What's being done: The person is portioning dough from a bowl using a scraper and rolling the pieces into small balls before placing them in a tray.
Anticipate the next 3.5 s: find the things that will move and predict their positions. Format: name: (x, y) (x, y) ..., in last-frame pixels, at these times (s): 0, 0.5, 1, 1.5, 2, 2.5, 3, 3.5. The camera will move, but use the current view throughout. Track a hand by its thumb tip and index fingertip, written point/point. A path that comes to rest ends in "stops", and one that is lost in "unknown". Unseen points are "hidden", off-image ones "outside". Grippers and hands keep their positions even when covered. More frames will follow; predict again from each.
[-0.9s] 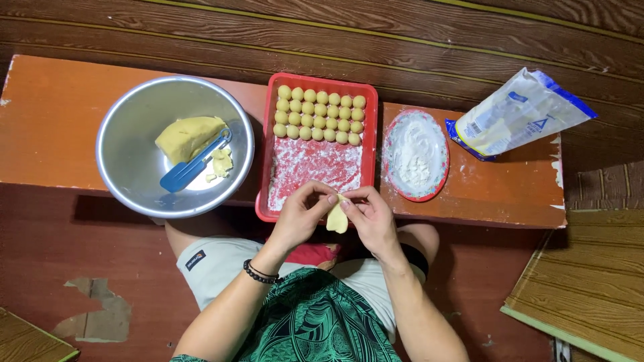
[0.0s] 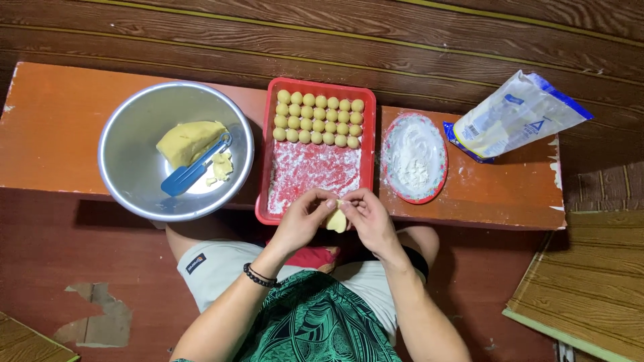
small piece of yellow dough: (336, 218) (336, 215) (339, 207) (336, 210) (341, 209) (342, 210) (342, 202) hidden
left hand: (334, 202)/(337, 196) (335, 203)/(337, 193) (335, 205)/(338, 196) (338, 217)/(339, 205) (340, 212)/(342, 210) (343, 217)/(343, 217) (344, 214)/(349, 212) (337, 207)/(348, 208)
right hand: (345, 204)/(343, 196) (342, 207)/(342, 196) (343, 211)/(341, 199) (343, 214)/(342, 203) (336, 213)/(331, 193) (345, 202)/(333, 193) (348, 194)/(336, 182) (344, 205)/(331, 194)

